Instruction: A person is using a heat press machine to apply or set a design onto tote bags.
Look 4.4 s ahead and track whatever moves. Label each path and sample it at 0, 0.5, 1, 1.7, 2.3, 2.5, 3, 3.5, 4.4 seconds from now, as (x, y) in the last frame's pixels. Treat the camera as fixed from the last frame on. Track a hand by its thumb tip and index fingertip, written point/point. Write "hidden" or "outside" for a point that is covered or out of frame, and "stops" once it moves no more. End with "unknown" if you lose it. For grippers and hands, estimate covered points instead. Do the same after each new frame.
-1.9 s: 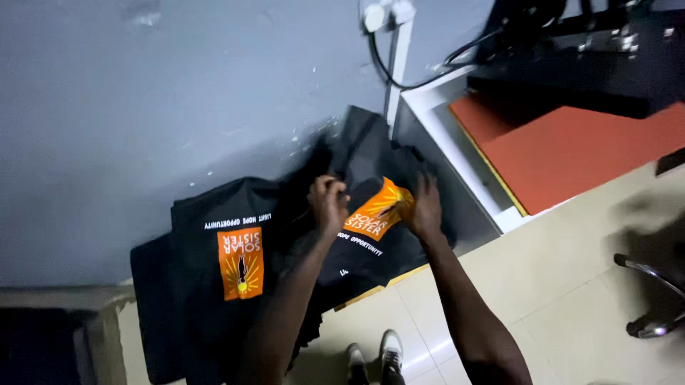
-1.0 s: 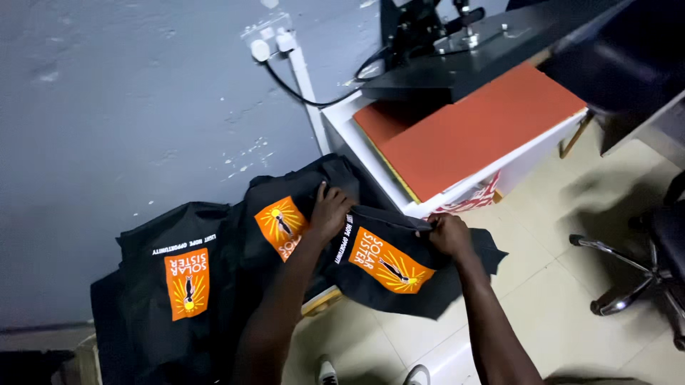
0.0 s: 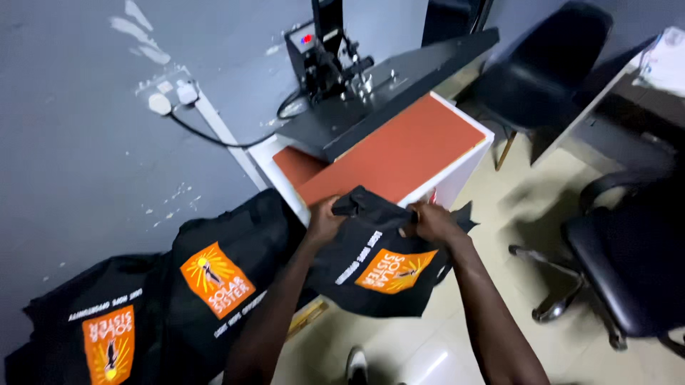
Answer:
black tote bag with orange logo: (385, 262) (387, 242) (397, 233) (418, 187) (410, 191) (413, 194) (396, 183) (400, 183) (394, 160)
left hand: (357, 219)/(352, 199) (386, 202)/(378, 190) (340, 197)/(330, 201) (352, 194)/(342, 212) (362, 241)/(343, 254) (365, 235)/(363, 246) (333, 212)/(325, 223) (363, 247)/(361, 248) (362, 214)/(351, 222)
right hand: (400, 232)/(405, 218) (460, 236)/(459, 227) (486, 190)/(486, 190) (480, 100)/(493, 97) (483, 135)/(485, 138) (483, 149)/(491, 158) (456, 119)/(465, 120) (480, 157)/(482, 157) (484, 139)/(485, 123)

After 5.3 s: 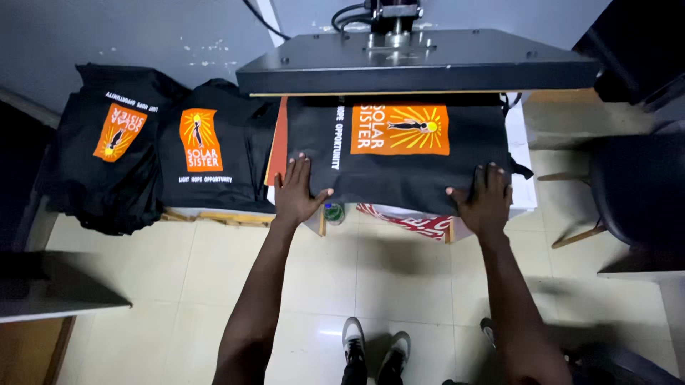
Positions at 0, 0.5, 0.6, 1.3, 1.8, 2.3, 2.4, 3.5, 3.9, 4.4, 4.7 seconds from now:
black tote bag with orange logo: (398, 144) (398, 144) (398, 143) (395, 143) (400, 200) stops
heat press upper plate with lever handle: (405, 59) (405, 59) (405, 59) (405, 59) (405, 59) (391, 64) (392, 71) (385, 118) (385, 117) (382, 117) (388, 120)
left hand: (333, 191)/(309, 161) (336, 191)/(308, 162) (339, 193)/(315, 169) (350, 213)/(344, 190) (423, 126)/(433, 88) outside outside (378, 136)/(372, 136) (384, 150)/(375, 153) (375, 163)/(368, 163) (387, 161)/(379, 163)
right hand: (450, 191)/(479, 167) (447, 191)/(478, 169) (447, 189)/(478, 168) (448, 202)/(457, 210) (428, 143)/(450, 130) outside outside (394, 132)/(392, 139) (373, 162)/(385, 163) (374, 161)/(382, 162) (381, 169)/(388, 161)

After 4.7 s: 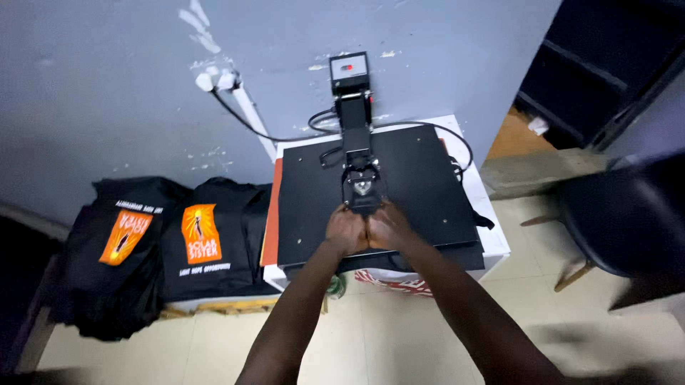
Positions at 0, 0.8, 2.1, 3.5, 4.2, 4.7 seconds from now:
left hand: (367, 229)/(361, 231) (370, 230)/(361, 224) (367, 234)/(360, 229) (359, 207)/(345, 187) (362, 157)/(354, 177) (357, 159)/(352, 179)
right hand: (365, 236)/(370, 228) (360, 229)/(369, 226) (364, 230)/(367, 229) (361, 213)/(351, 194) (357, 160)/(369, 184) (347, 155)/(361, 165)

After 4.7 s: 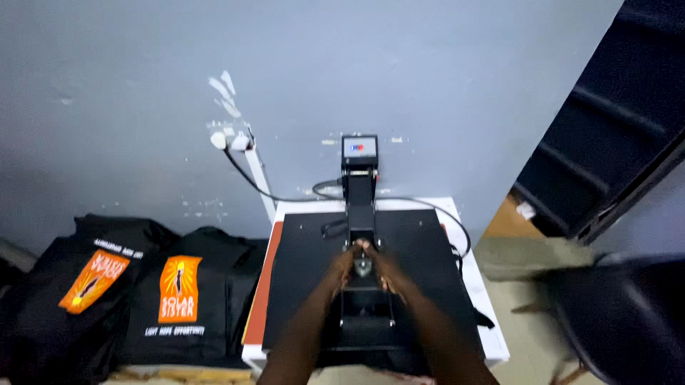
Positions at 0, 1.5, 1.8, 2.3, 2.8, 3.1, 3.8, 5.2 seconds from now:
black tote bag with orange logo: (375, 361) (375, 361) (375, 361) (375, 361) (375, 361) (375, 361) (379, 296) (385, 328)
heat press upper plate with lever handle: (365, 278) (365, 235) (367, 233) (371, 228) (370, 218) stops
left hand: (364, 238)/(356, 255) (365, 59)/(366, 54) (354, 52)/(361, 16) (360, 64)/(364, 15) (389, 198)/(385, 199) (394, 310)/(394, 301) (386, 339)/(389, 321) (338, 354)/(329, 350)
right hand: (360, 242)/(370, 248) (382, 79)/(374, 59) (382, 51)/(373, 26) (385, 63)/(375, 14) (389, 194)/(391, 191) (401, 300)/(417, 313) (411, 349)/(410, 332) (407, 339)/(418, 345)

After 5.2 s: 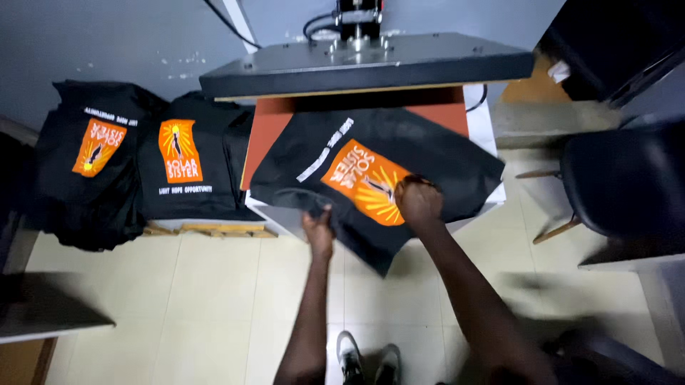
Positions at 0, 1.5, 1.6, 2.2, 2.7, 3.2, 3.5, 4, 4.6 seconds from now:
black tote bag with orange logo: (375, 180) (354, 217) (351, 225) (256, 244) (148, 250) (73, 200) (16, 180) (43, 136) (88, 140)
left hand: (328, 203)/(321, 201) (288, 215)/(284, 204) (287, 225)/(282, 211) (154, 227)/(173, 236) (48, 247)/(57, 242) outside outside outside (86, 104)/(85, 84)
right hand: (396, 189)/(407, 194) (424, 224)/(421, 208) (420, 228)/(419, 214) (319, 204)/(319, 210) (202, 197)/(203, 208) (134, 168)/(141, 172) (86, 153)/(89, 155) (106, 107)/(109, 118) (125, 114)/(137, 97)

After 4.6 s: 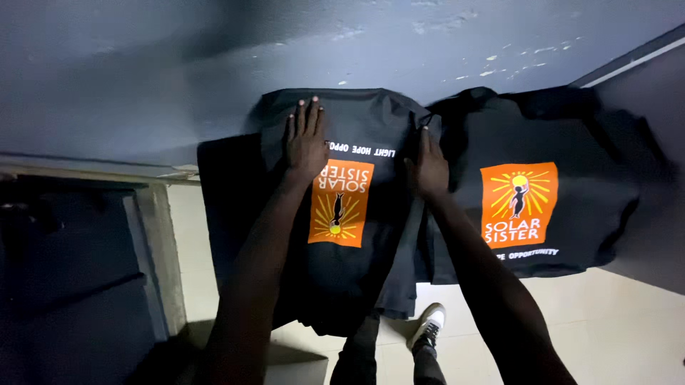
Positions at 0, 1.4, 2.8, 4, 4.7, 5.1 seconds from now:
black tote bag with orange logo: (530, 198) (527, 193) outside outside outside outside
left hand: (325, 145)/(321, 112) (543, 233)/(559, 205) outside outside outside outside
right hand: (406, 158)/(425, 126) (588, 223)/(613, 205) outside outside outside outside

